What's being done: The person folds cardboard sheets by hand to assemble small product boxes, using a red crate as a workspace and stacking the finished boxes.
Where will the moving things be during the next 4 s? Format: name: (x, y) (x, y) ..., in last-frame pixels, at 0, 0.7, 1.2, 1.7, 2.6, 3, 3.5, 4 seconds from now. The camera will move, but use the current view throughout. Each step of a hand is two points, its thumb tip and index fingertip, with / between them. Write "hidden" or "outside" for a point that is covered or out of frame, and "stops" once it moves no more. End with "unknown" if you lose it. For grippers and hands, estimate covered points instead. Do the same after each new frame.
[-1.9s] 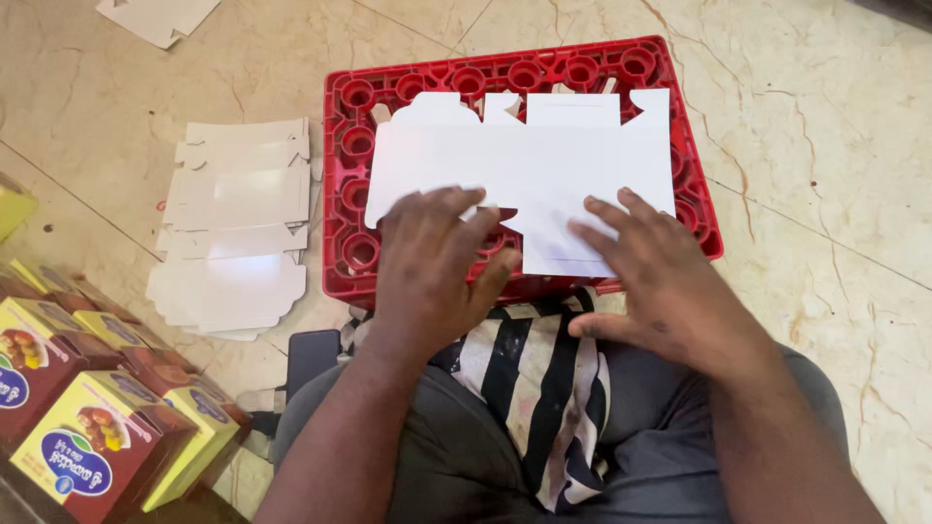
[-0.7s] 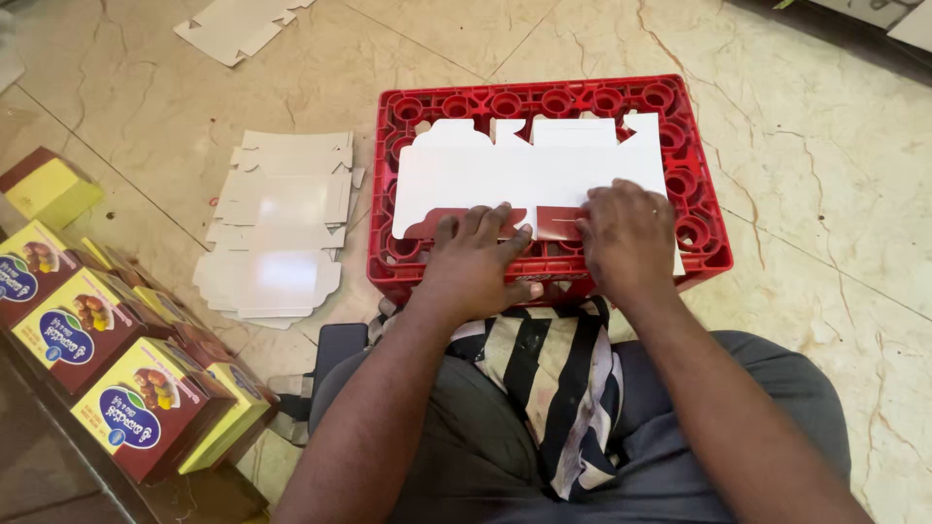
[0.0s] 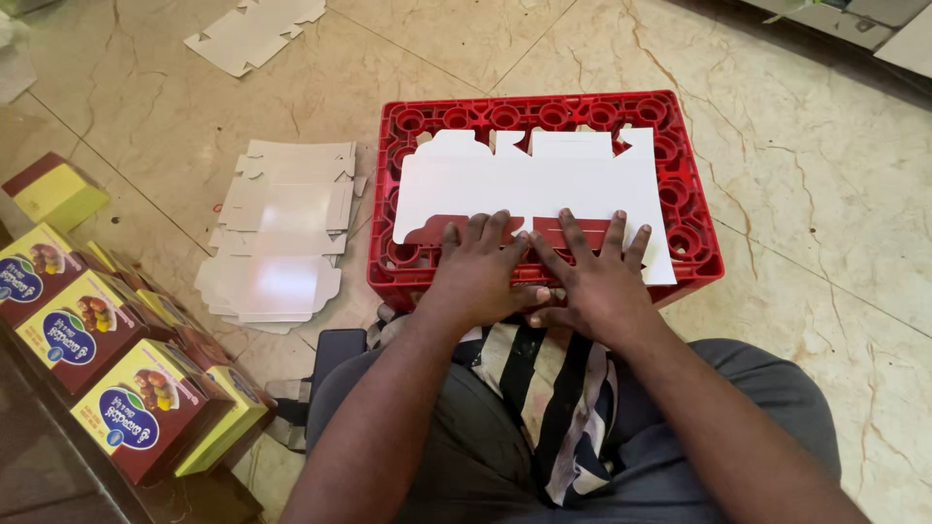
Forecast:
maroon and yellow cardboard box blank with white inside: (530, 189) (528, 187) (525, 188) (516, 189) (497, 192) stops
left hand: (548, 298)/(525, 233) (527, 302)/(486, 236) (515, 271)/(483, 235) (503, 238)/(471, 191) (544, 268)/(529, 224) (541, 275)/(527, 222) stops
right hand: (531, 325)/(531, 236) (544, 318)/(575, 225) (524, 327)/(526, 231) (528, 309)/(536, 232) (638, 273)/(630, 252) (621, 235)/(630, 223) (610, 231)/(634, 194) (602, 251)/(612, 236)

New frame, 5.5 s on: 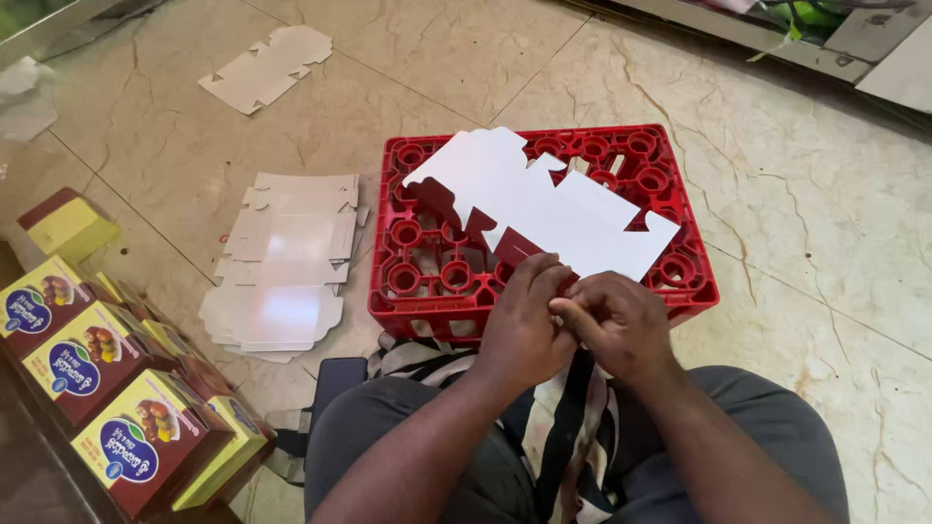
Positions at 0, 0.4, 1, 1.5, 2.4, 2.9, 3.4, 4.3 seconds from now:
maroon and yellow cardboard box blank with white inside: (533, 210) (530, 217) (547, 195) (552, 247) (488, 229) (473, 242) stops
left hand: (578, 318)/(562, 269) (594, 346)/(581, 305) (513, 271)/(511, 254) (437, 250)/(433, 238) (527, 310)/(533, 273) (542, 273)/(529, 261) (534, 273)/(512, 234) (511, 275)/(504, 242)
right hand: (558, 308)/(577, 304) (618, 269)/(646, 234) (610, 262)/(621, 258) (595, 284)/(611, 248) (592, 307)/(590, 271) (576, 276)/(581, 252) (520, 329)/(546, 263) (521, 333)/(524, 266)

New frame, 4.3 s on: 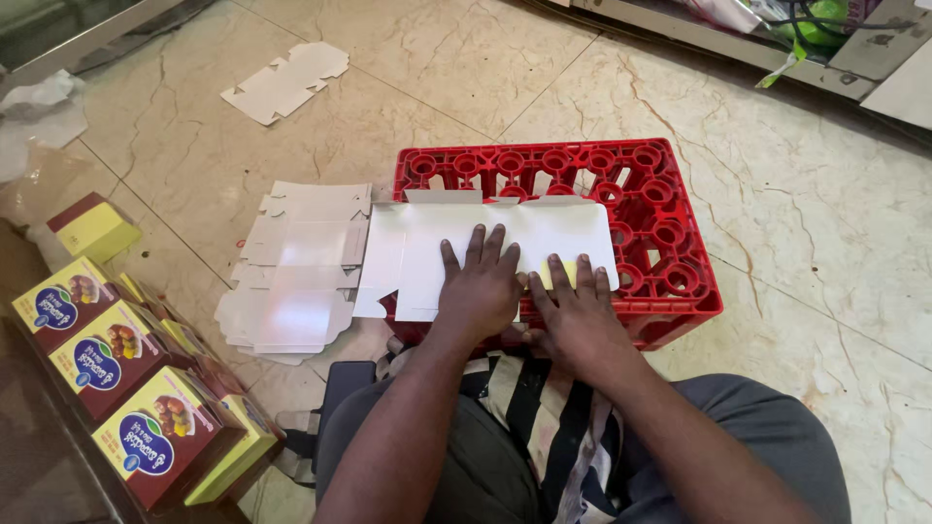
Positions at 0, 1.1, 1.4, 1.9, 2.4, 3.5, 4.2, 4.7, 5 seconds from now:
maroon and yellow cardboard box blank with white inside: (486, 247) (487, 251) (487, 252) (513, 245) (518, 249) (529, 247) (533, 249) (556, 247) (567, 250)
left hand: (519, 281)/(512, 248) (512, 283)/(490, 259) (513, 279)/(475, 241) (536, 278)/(503, 239) (524, 295)/(513, 250) (508, 326)/(501, 295) (490, 280)/(480, 262) (514, 279)/(503, 250) (522, 284)/(511, 248)
right hand: (528, 337)/(532, 272) (529, 336)/(530, 274) (532, 335)/(528, 277) (542, 329)/(549, 271) (540, 343)/(536, 276) (550, 331)/(540, 279) (547, 334)/(544, 280) (550, 325)/(563, 268) (529, 361)/(530, 280)

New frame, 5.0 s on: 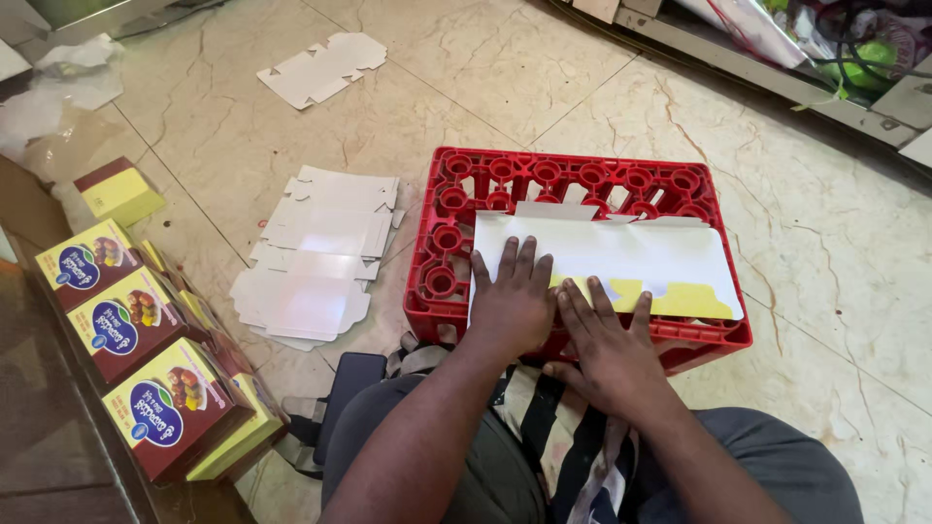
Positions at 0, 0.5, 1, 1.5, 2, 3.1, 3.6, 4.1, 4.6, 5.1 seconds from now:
maroon and yellow cardboard box blank with white inside: (601, 263) (603, 262) (604, 260) (626, 258) (633, 258) (634, 259) (632, 263) (612, 251) (561, 234) (561, 225)
left hand: (552, 294)/(543, 256) (531, 298)/(504, 247) (530, 302)/(505, 256) (527, 304)/(521, 290) (526, 282)/(512, 266) (571, 308)/(552, 289) (570, 312)/(566, 308) (534, 289)/(523, 262) (597, 319)/(588, 293) (578, 304)/(556, 284)
right hand: (551, 371)/(560, 291) (548, 363)/(564, 292) (533, 367)/(540, 287) (549, 349)/(568, 283) (554, 349)/(572, 282) (605, 313)/(596, 297) (592, 318)/(591, 304) (645, 302)/(672, 257) (616, 331)/(639, 308) (604, 327)/(611, 294)

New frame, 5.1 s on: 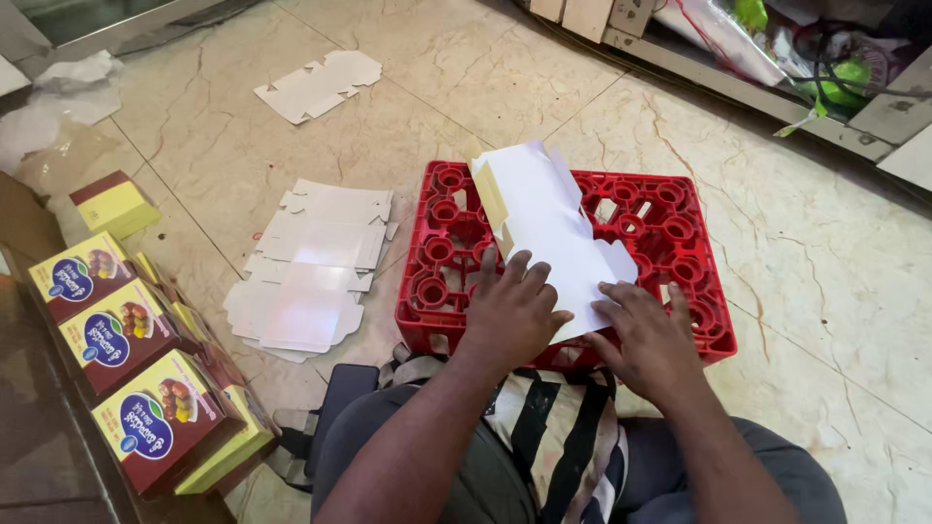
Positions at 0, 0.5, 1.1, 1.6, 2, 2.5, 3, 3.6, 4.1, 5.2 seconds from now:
maroon and yellow cardboard box blank with white inside: (550, 237) (564, 237) (568, 236) (562, 230) (560, 227) (564, 238) (587, 239) (629, 217) (673, 308) (758, 353)
left hand: (567, 315)/(545, 295) (561, 336)/(560, 328) (567, 319)/(550, 307) (564, 310)/(538, 300) (547, 326)/(550, 305) (566, 303)/(558, 301) (564, 305)/(568, 285) (625, 349)/(610, 336) (636, 328)/(624, 234) (718, 397)/(749, 333)
right hand: (593, 338)/(600, 305) (601, 336)/(607, 317) (598, 319)/(618, 315) (594, 315)/(599, 309) (592, 326)/(593, 307) (619, 309)/(620, 304) (650, 298)/(671, 297) (725, 278)/(700, 264) (885, 288)/(842, 279) (759, 335)/(763, 325)

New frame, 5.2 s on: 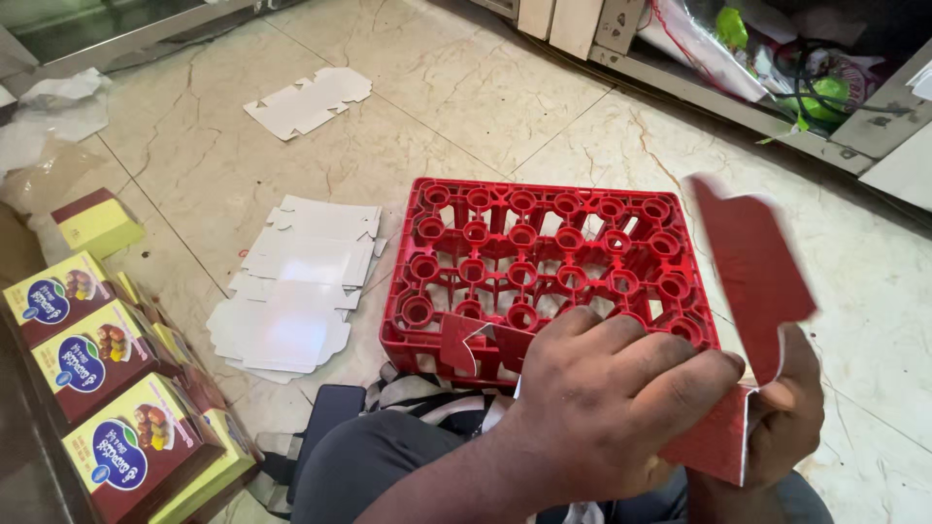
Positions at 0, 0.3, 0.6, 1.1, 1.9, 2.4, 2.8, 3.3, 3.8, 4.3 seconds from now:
maroon and yellow cardboard box blank with white inside: (735, 381) (712, 336) (775, 330) (793, 326) (796, 280) (679, 280) (619, 239) (701, 312) (605, 255) (567, 224)
left hand: (696, 428)/(722, 365) (710, 469)/(675, 302) (638, 380)/(646, 317) (695, 405)/(693, 373) (661, 338)/(670, 318) (693, 378)/(694, 365) (630, 323)/(635, 301) (675, 346)/(623, 267) (543, 248)/(505, 191) (547, 247)/(539, 225)
right hand: (738, 361)/(742, 350) (747, 321)/(779, 322) (795, 292)/(811, 288) (763, 338)/(779, 315) (793, 283)/(815, 257) (735, 304)/(701, 269) (749, 363)/(690, 295) (896, 329)/(826, 288) (741, 393)/(659, 333) (646, 320)/(651, 302)

